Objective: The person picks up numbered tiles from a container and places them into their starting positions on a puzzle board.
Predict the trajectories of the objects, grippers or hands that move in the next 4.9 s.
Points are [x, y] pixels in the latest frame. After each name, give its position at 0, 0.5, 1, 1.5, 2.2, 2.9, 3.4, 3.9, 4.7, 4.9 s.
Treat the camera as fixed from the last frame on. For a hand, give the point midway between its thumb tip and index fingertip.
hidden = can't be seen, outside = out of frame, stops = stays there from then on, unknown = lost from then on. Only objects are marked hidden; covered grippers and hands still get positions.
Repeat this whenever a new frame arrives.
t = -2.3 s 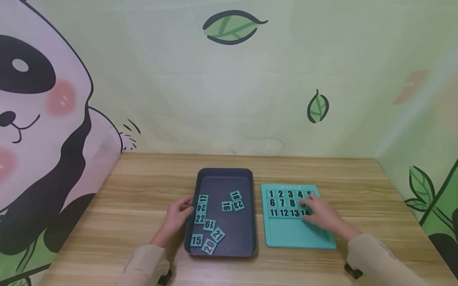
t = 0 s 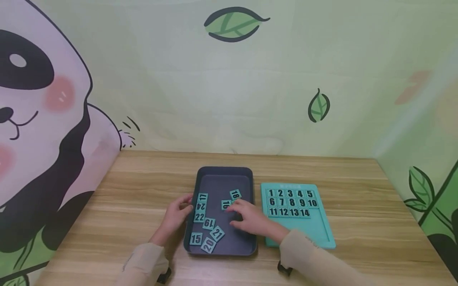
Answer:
teal number 15 tile: [196, 239] [196, 239] [196, 239] [196, 239] [196, 239] [199, 239] [212, 236] [239, 225] [284, 212] [292, 211]
right hand: [226, 211] [220, 216] [219, 214] [215, 214] [197, 230] [198, 231] [211, 227] [236, 217] [277, 207] [285, 205]

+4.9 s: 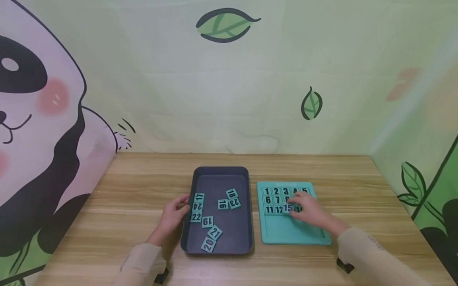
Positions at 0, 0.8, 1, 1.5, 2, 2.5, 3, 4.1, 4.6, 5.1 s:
teal number 15 tile: [288, 209] [312, 208] stops
right hand: [280, 203] [303, 203] [303, 205] [301, 204] [293, 199] [273, 197] [254, 199] [222, 202] [217, 203] [218, 200]

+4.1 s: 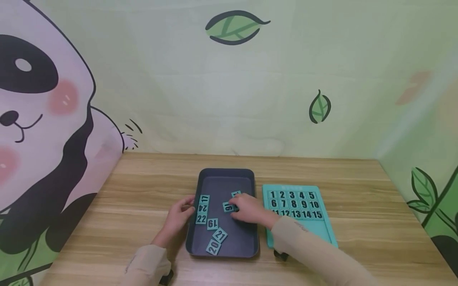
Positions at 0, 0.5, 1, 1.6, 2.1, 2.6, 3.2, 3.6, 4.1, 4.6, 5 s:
teal number 16 tile: [228, 207] [225, 209] [225, 208] [241, 206] [265, 206] [278, 218] [277, 223] stops
right hand: [227, 204] [222, 205] [223, 202] [238, 201] [260, 202] [272, 214] [270, 218] [266, 213] [254, 205] [237, 194] [216, 186]

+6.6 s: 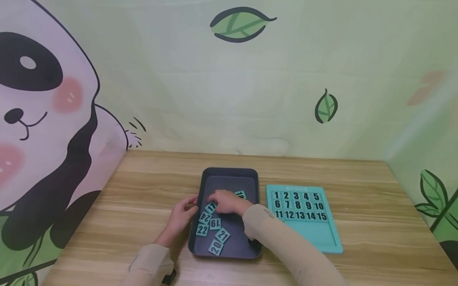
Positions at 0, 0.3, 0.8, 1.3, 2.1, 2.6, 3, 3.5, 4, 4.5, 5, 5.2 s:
teal number 17 tile: [210, 208] [211, 208] [219, 203] [237, 204] [271, 209] [291, 218] [292, 224] stops
right hand: [210, 201] [211, 203] [218, 199] [234, 198] [266, 205] [283, 213] [284, 218] [283, 219] [268, 204] [244, 196] [238, 193] [237, 192]

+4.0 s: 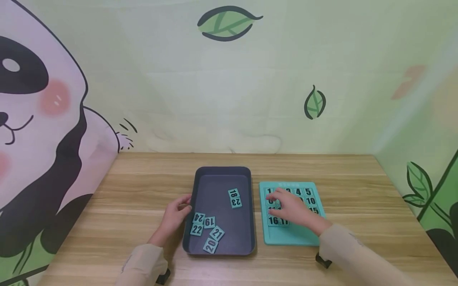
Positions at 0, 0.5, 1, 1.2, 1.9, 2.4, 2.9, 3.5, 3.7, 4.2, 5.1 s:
teal number 18 tile: [233, 193] [233, 193] [233, 193] [233, 193] [227, 195] [232, 198] [253, 207] [283, 216] [291, 218] [295, 221] [295, 221]
right hand: [261, 201] [237, 194] [231, 191] [230, 190] [226, 190] [231, 193] [251, 201] [277, 212] [285, 213] [288, 215] [261, 201]

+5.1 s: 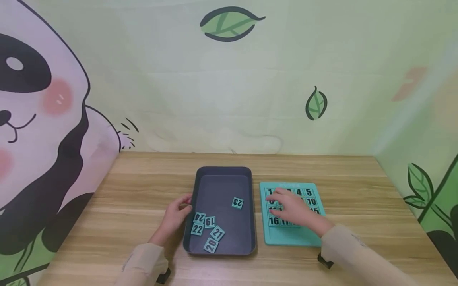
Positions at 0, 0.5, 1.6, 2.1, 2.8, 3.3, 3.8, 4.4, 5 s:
teal number 19 tile: [210, 222] [210, 222] [209, 229] [209, 232] [208, 233] [211, 228] [212, 222] [222, 217] [254, 213]
right hand: [262, 201] [231, 210] [209, 223] [207, 225] [205, 227] [209, 221] [211, 215] [221, 209] [250, 208]

